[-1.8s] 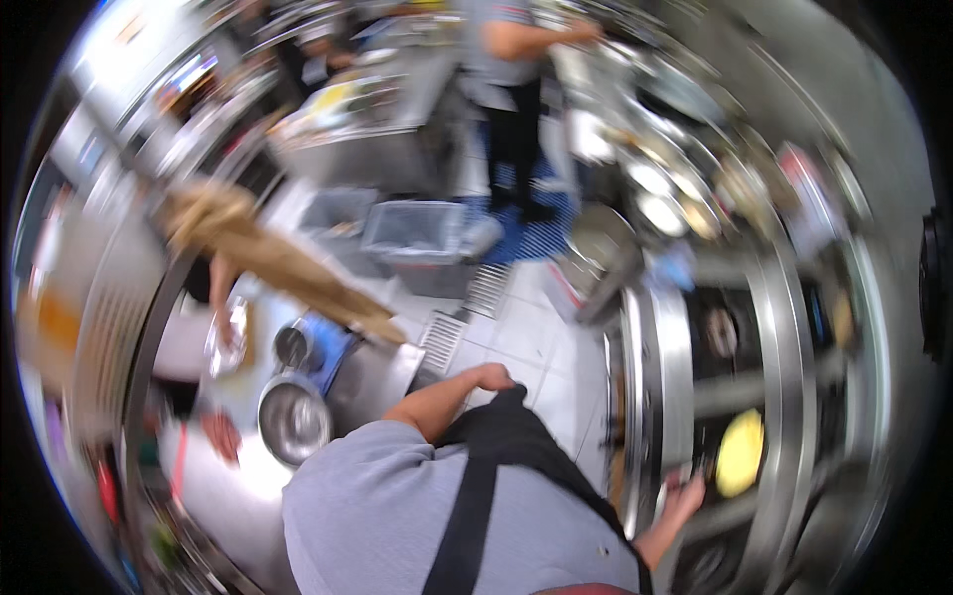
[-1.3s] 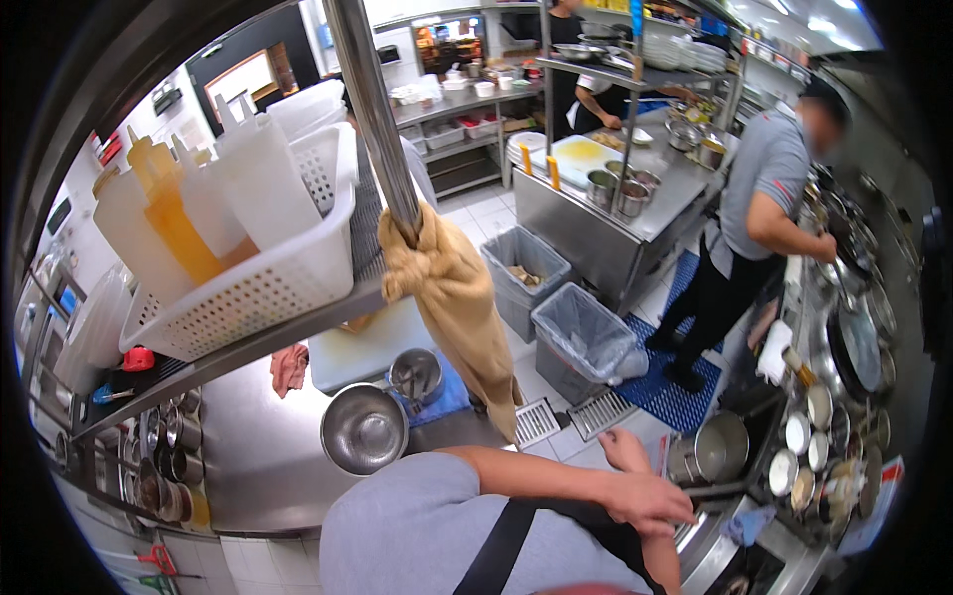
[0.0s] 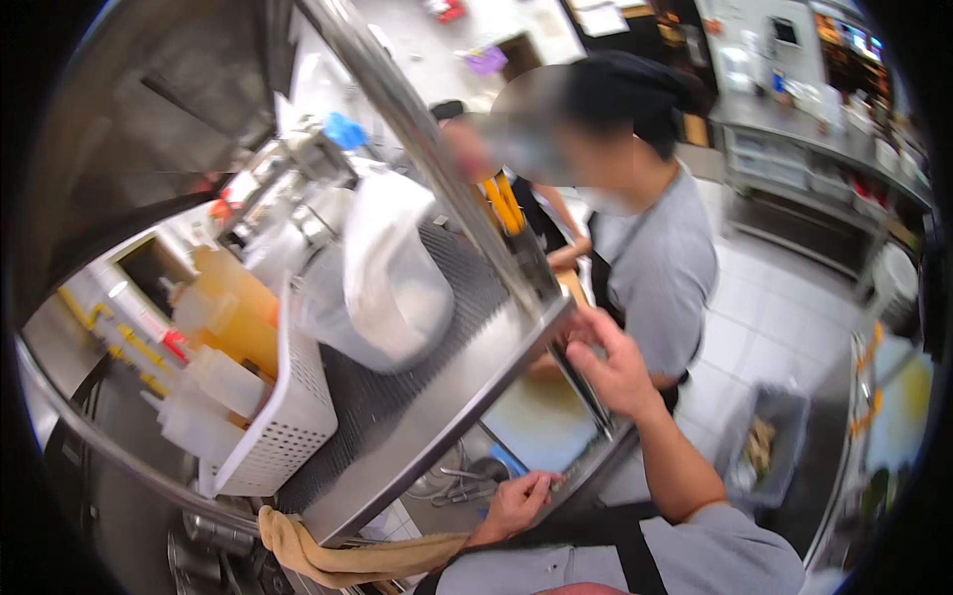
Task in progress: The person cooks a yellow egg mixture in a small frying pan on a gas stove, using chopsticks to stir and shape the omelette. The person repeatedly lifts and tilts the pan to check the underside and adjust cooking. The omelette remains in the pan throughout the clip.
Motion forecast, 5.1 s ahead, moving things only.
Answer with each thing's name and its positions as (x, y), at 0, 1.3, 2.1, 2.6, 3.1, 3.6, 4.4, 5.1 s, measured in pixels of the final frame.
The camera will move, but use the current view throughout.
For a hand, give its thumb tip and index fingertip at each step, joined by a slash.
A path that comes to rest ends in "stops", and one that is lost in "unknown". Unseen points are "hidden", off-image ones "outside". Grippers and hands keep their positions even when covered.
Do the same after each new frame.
left hand: (548, 479)/(558, 477) outside outside unknown
right hand: (577, 348)/(576, 323) (553, 386)/(548, 389) (554, 384)/(542, 386) (552, 393)/(544, 395) (585, 317)/(564, 317) outside unknown

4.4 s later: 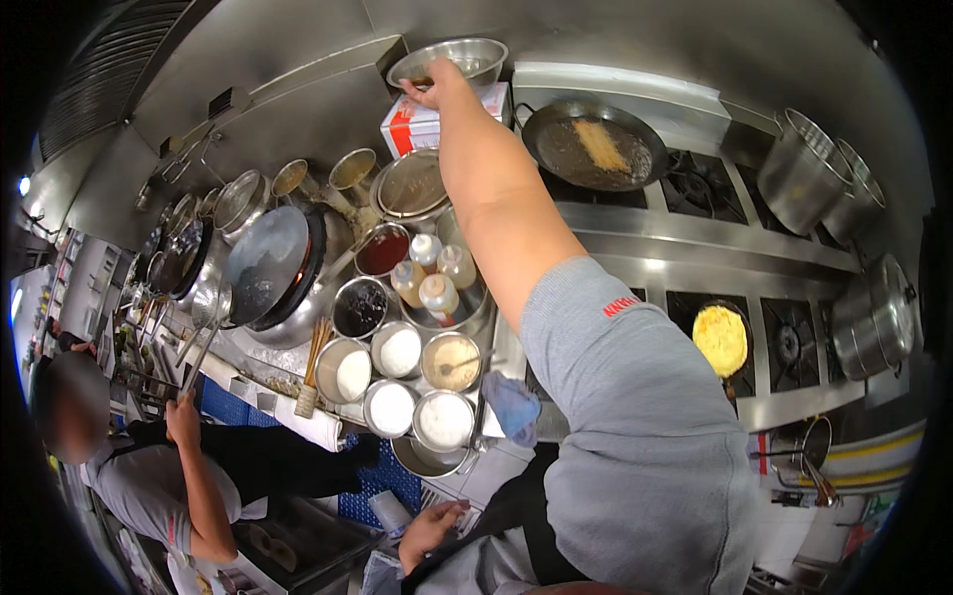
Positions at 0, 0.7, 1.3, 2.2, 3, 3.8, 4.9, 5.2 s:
wire spider skimmer with wooden handle: hidden (663, 107) (662, 180) (611, 183) (653, 178) (731, 165) (731, 162) (676, 164)
steel colander bowl: outside outside outside outside outside (572, 241) (625, 237) (605, 454)
fried spring rolls: (599, 144) (599, 144) (579, 145) (542, 138) (574, 133) (640, 117) (612, 209) (598, 423)
left hand: (457, 508)/(466, 508) (497, 503)/(498, 501) (529, 561)/(533, 558) outside outside (538, 270)/(533, 266) (589, 282)/(587, 279) (597, 517)/(584, 501)
right hand: (426, 63)/(421, 69) (686, 177)/(685, 166) (655, 205)/(654, 204) (629, 206)/(614, 194) (651, 186)/(652, 192) (745, 196)/(740, 197) (727, 182)/(727, 186) (678, 162)/(675, 161)

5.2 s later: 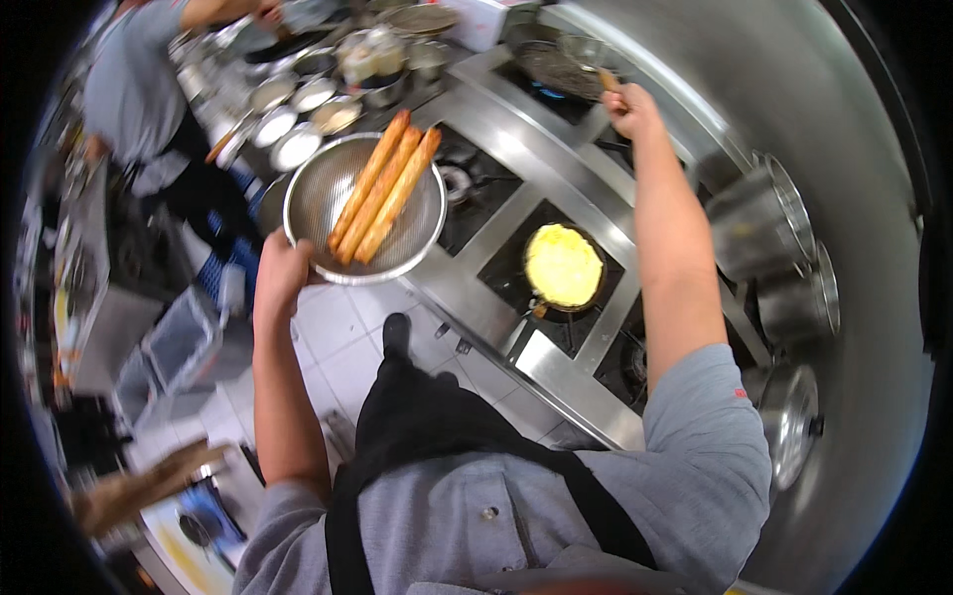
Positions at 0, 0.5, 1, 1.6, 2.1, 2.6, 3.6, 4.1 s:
wire spider skimmer with wooden handle: (599, 67) (588, 47) (577, 29) outside outside outside outside outside
steel colander bowl: (365, 208) (289, 532) (268, 571) hidden hidden hidden hidden hidden
fried spring rolls: (384, 189) (277, 519) (264, 573) hidden hidden hidden hidden hidden
fine mesh strainer with metal handle: hidden hidden hidden hidden hidden outside (579, 66) (550, 40)
left hand: (312, 246)/(319, 234) (309, 574)/(299, 564) (312, 579)/(313, 572) outside outside outside (411, 0)/(430, 12) (268, 351)/(261, 366)
right hand: (615, 87)/(614, 85) (594, 57)/(594, 59) (573, 31)/(571, 31) outside outside outside (568, 108)/(564, 113) (546, 82)/(543, 80)

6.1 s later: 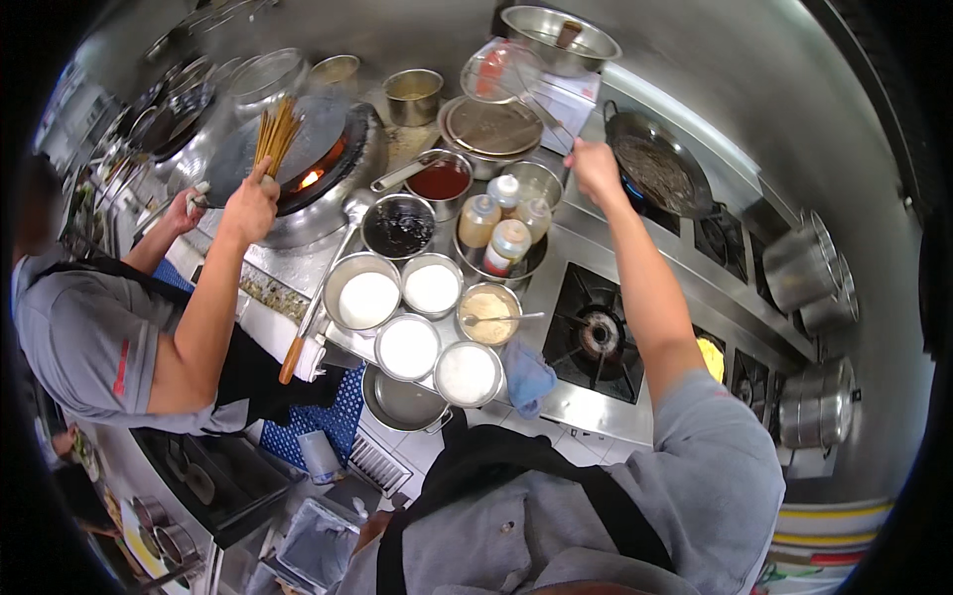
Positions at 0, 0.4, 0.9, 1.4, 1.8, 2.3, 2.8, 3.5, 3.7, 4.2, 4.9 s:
small frying pan with omelette: (710, 358) (710, 358) (710, 358) (710, 358) (710, 358) (710, 358) (699, 370) (711, 375) (709, 358) (697, 377) (823, 256)
fine mesh strainer with metal handle: (503, 74) (419, 47) hidden hidden hidden hidden hidden hidden hidden hidden hidden
left hand: (392, 500)/(403, 513) (396, 505)/(408, 517) (391, 469)/(399, 483) (529, 431)/(531, 437) (593, 423)/(593, 422) (591, 420)/(590, 419) (581, 420)/(585, 420) (488, 518)/(486, 523) (502, 497)/(497, 500) (489, 492)/(484, 497) (482, 466)/(481, 472)
right hand: (574, 143)/(572, 162) (472, 82)/(475, 83) (542, 31)/(531, 41) (711, 395)/(697, 401) (728, 458)/(721, 454) (706, 442)/(694, 450) (698, 427)/(689, 434) (708, 426)/(702, 440) (706, 413)/(699, 427) (689, 427)/(682, 438) (812, 351)/(799, 355)

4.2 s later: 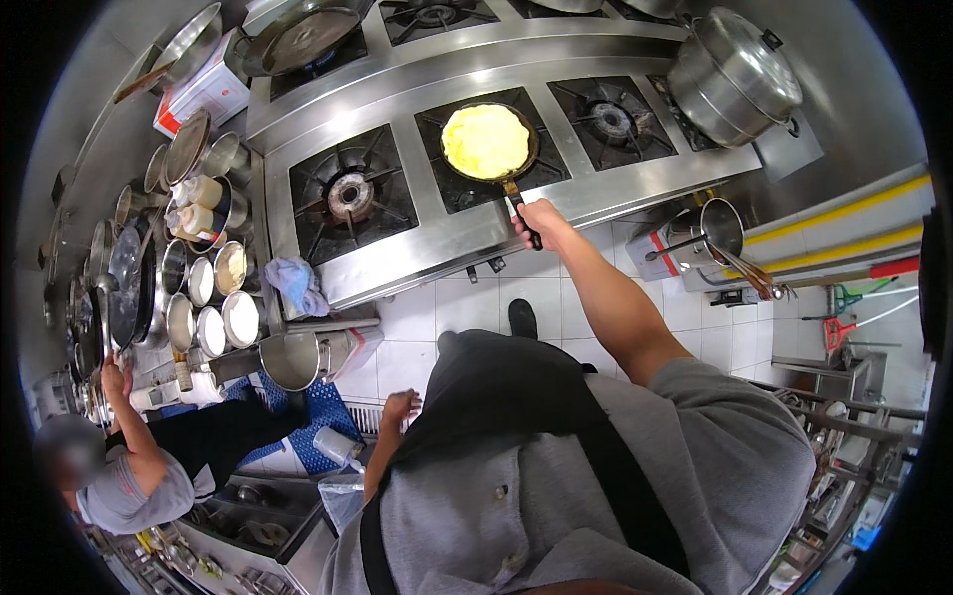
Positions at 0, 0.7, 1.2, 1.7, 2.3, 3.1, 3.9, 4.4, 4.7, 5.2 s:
small frying pan with omelette: (490, 143) outside (480, 118) (492, 136) stops
blue cloth: (296, 286) (296, 286) (296, 286) (296, 286) (296, 286) (290, 280) (385, 253) (371, 265) (402, 252) (334, 285)
left hand: (416, 386)/(422, 393) (387, 369)/(395, 374) (412, 397)/(419, 405) (417, 389)/(421, 392) (419, 369)/(423, 368) (319, 287)/(294, 277) (396, 268)/(371, 260) (386, 275)/(361, 277) (415, 267)/(392, 263) (344, 289)/(327, 290)
right hand: (521, 198)/(520, 216) outside/(560, 20) (531, 156)/(537, 179) (534, 195)/(536, 217) (523, 192)/(517, 213) (576, 292)/(572, 305) (736, 275)/(732, 280) (736, 275)/(739, 279) (741, 269)/(747, 273) (808, 213)/(803, 222)

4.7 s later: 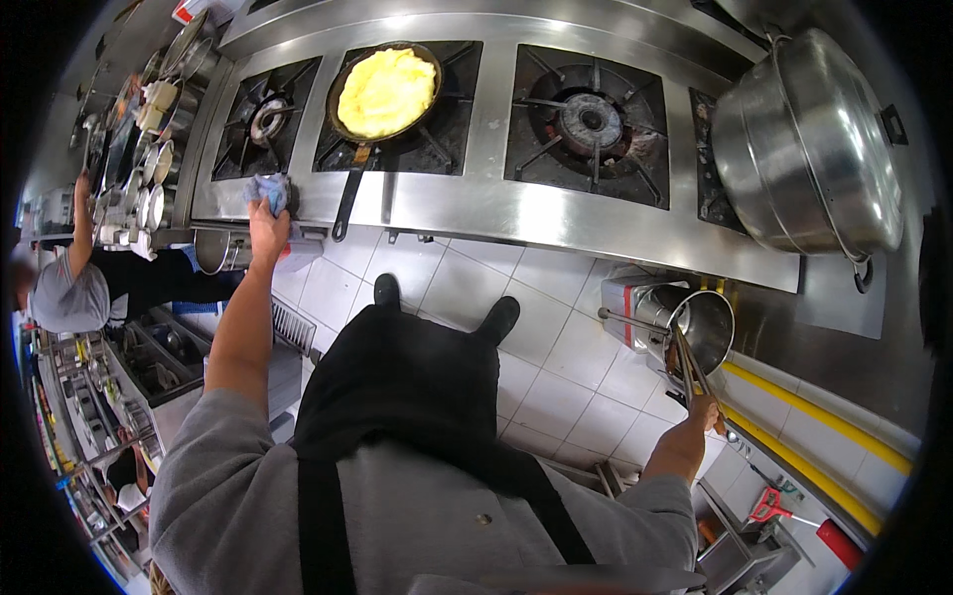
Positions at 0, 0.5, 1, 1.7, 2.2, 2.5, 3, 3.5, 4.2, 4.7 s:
blue cloth: (268, 192) (226, 199) (189, 183) stops
long wooden chopsticks: hidden (794, 432) (318, 110) (380, 110) (405, 87) (384, 109) (373, 104) (363, 89) (356, 106) (374, 111)
left hand: (284, 210)/(271, 197) (240, 203)/(232, 199) (266, 186)/(277, 185) (376, 183)/(386, 195) stops
right hand: (699, 399)/(704, 407) (794, 432)/(780, 435) (342, 91)/(354, 97) (382, 104)/(384, 105) (399, 77)/(404, 77) (383, 100)/(385, 100) (366, 97)/(369, 93) (354, 82)/(358, 78) (341, 92)/(349, 95) (359, 103)/(363, 105)

